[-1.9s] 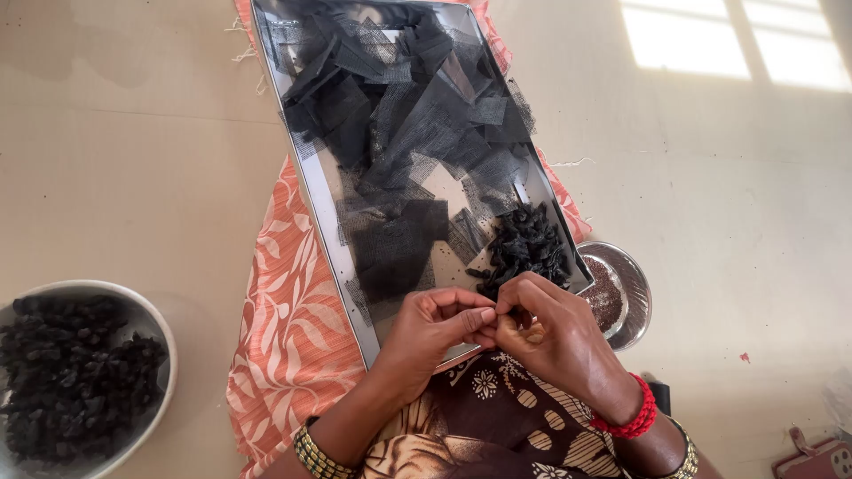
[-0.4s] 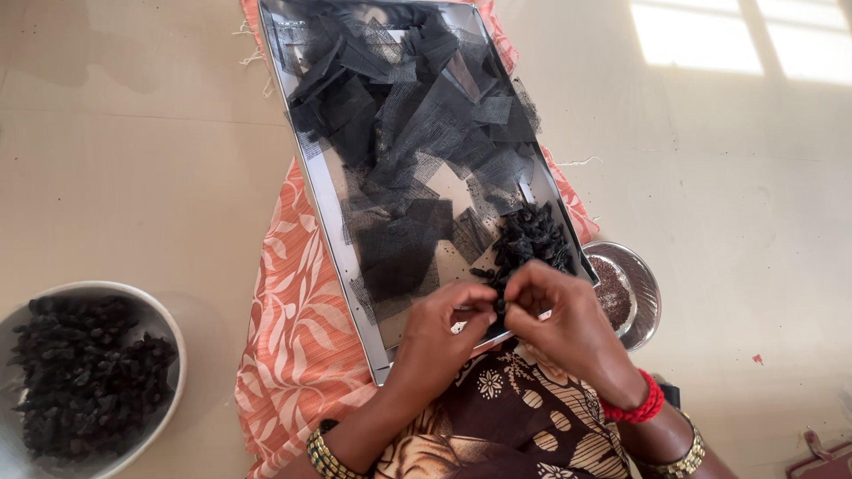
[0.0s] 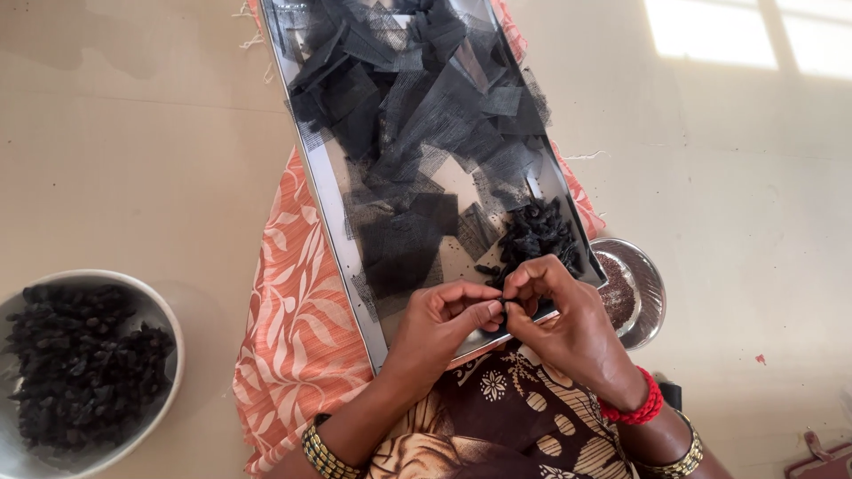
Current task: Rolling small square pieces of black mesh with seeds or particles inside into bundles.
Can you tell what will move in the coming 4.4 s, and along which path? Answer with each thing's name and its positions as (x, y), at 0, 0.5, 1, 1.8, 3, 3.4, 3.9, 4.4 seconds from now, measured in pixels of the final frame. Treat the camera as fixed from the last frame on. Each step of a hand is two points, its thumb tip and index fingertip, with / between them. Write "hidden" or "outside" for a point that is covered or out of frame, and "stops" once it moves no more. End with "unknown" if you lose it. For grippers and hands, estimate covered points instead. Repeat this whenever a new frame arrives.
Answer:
black mesh square: (477, 229) (477, 229) (477, 229) (472, 225) (490, 288) (495, 302) (491, 299) (503, 305)
left hand: (492, 306)/(502, 299) (495, 318)/(497, 278) (478, 304)/(485, 285) (470, 303)/(478, 292) (474, 292)/(476, 281) (473, 307)/(485, 298) (484, 299)/(492, 282) (495, 307)/(503, 291)
right hand: (509, 310)/(517, 286) (515, 316)/(519, 289) (513, 301)/(513, 276) (469, 260)/(474, 247) (499, 325)/(494, 305) (620, 286)/(618, 283) (579, 315)/(583, 310) (609, 312)/(605, 312)

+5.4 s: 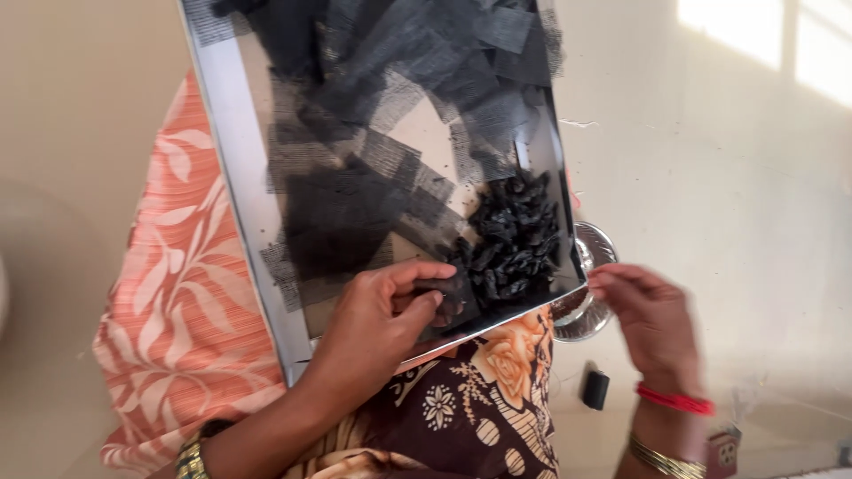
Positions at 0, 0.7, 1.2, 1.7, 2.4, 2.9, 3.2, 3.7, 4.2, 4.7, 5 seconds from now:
black mesh square: (449, 301) (447, 304) (449, 305) (454, 309) (456, 312) (457, 310) (452, 308) (455, 306) (458, 315) stops
right hand: (610, 278)/(605, 268) (472, 309)/(463, 296) (489, 307)/(467, 298) (493, 310)/(473, 297) (494, 316)/(477, 296) (519, 307)/(502, 284) (634, 275)/(629, 259) (603, 280)/(599, 258) (483, 306)/(472, 275) (493, 303)/(480, 293) (491, 303)/(478, 295)

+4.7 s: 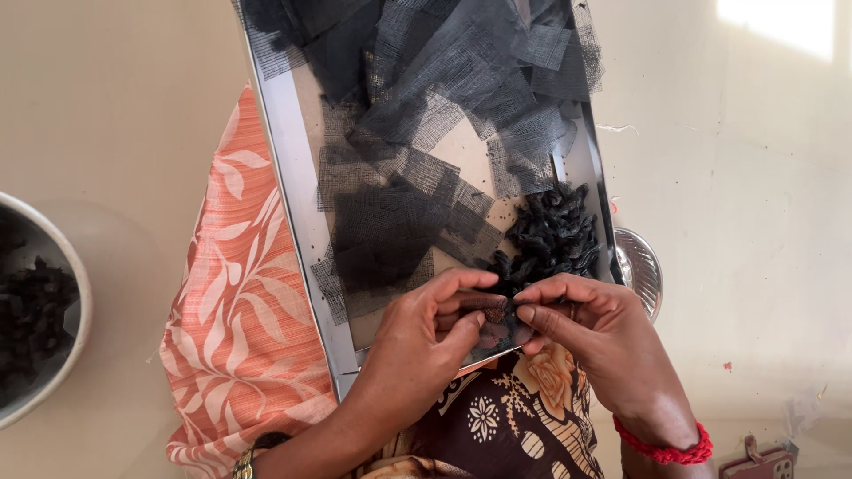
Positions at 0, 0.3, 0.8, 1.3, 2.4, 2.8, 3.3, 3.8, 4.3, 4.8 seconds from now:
black mesh square: (499, 319) (499, 321) (499, 318) (502, 318) (501, 313) (509, 303) (507, 303) (509, 307) (516, 307) (516, 313)
left hand: (479, 317)/(496, 282) (478, 313)/(496, 300) (486, 316)/(493, 302) (484, 314)/(498, 302) (473, 309)/(490, 309) (509, 339)/(505, 281) (500, 309)/(503, 298) (497, 304)/(485, 282) (503, 310)/(510, 290) (505, 314)/(508, 305)
right hand: (532, 311)/(518, 301) (530, 311)/(516, 303) (518, 319)/(509, 306) (528, 307)/(515, 297) (528, 321)/(512, 302) (546, 300)/(527, 295) (521, 305)/(509, 299) (508, 324)/(498, 296) (537, 312)/(518, 294) (533, 321)/(513, 305)

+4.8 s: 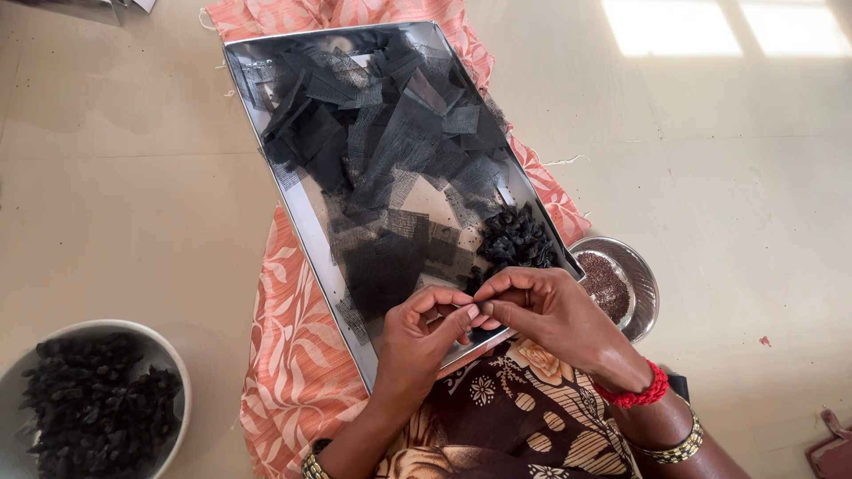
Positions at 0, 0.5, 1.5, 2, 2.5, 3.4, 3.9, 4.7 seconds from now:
black mesh square: (478, 307) (479, 308) (488, 313) (487, 318) (485, 312) (491, 314) stops
left hand: (470, 310)/(473, 305) (466, 305)/(469, 279) (474, 319)/(480, 312) (478, 322)/(483, 313) (473, 308)/(487, 306) (476, 311)/(486, 306) (485, 327)/(483, 319) (478, 322)/(483, 313)
right hand: (487, 308)/(473, 302) (495, 307)/(483, 302) (488, 327)/(483, 308) (496, 319)/(491, 313) (495, 312)/(494, 306) (501, 315)/(496, 309) (500, 323)/(496, 318) (495, 319)/(496, 309)

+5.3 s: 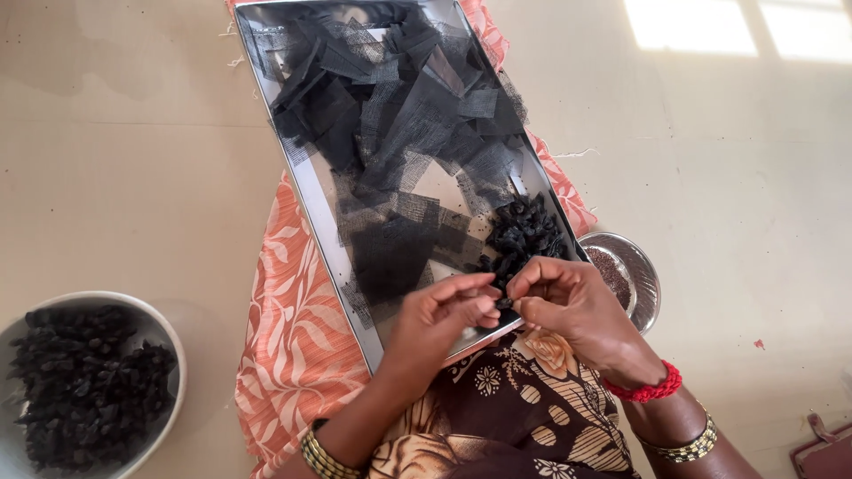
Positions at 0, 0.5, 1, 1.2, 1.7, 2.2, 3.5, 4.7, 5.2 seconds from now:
black mesh square: hidden hidden hidden hidden hidden hidden (476, 289) (487, 307) (491, 304)
left hand: (484, 302)/(492, 282) (489, 307)/(499, 301) (488, 308)/(495, 305) (489, 307)/(499, 306) (498, 327)/(495, 324) (466, 288)/(478, 286) (469, 292)/(477, 286) (475, 296)/(489, 292) (476, 299)/(492, 294)
right hand: (516, 307)/(514, 303) (514, 315)/(510, 311) (505, 317)/(509, 307) (503, 317)/(510, 308) (510, 321)/(508, 318) (514, 234)/(512, 217) (478, 283)/(467, 269) (590, 310)/(593, 308) (606, 312)/(605, 313)

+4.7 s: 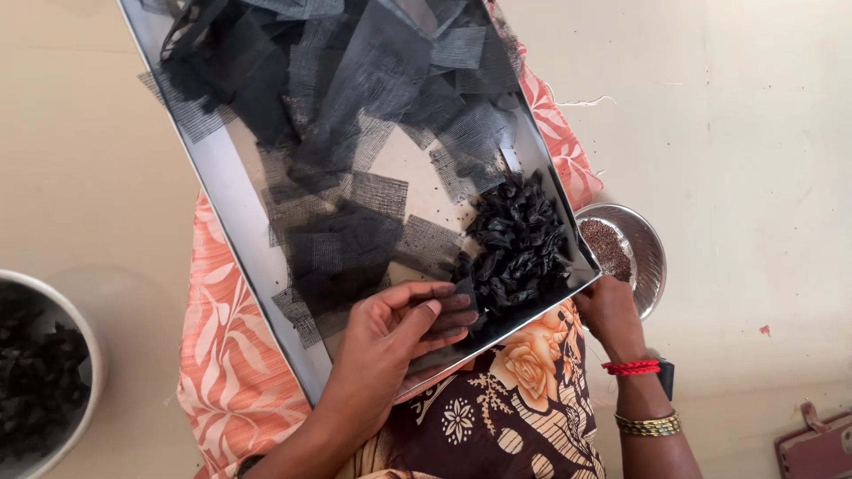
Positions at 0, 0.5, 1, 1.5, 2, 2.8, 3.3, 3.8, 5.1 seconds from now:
black mesh square: (447, 313) (453, 312) (465, 319) (450, 326) (452, 328) (463, 323) (462, 323) (455, 328) (473, 309)
left hand: (433, 301)/(453, 292) (434, 305)/(456, 296) (439, 311)/(463, 303) (442, 322)/(472, 316) (440, 327)/(471, 317) (434, 320)/(463, 310) (441, 320)/(468, 310) (436, 320)/(463, 310) (460, 329)/(465, 305)
right hand: (574, 290)/(578, 286) (592, 296)/(590, 296) (527, 316)/(507, 301) (482, 326)/(459, 315) (487, 330)/(471, 314) (653, 281)/(645, 270) (484, 316)/(476, 286) (460, 362)/(448, 304) (495, 315)/(488, 302)

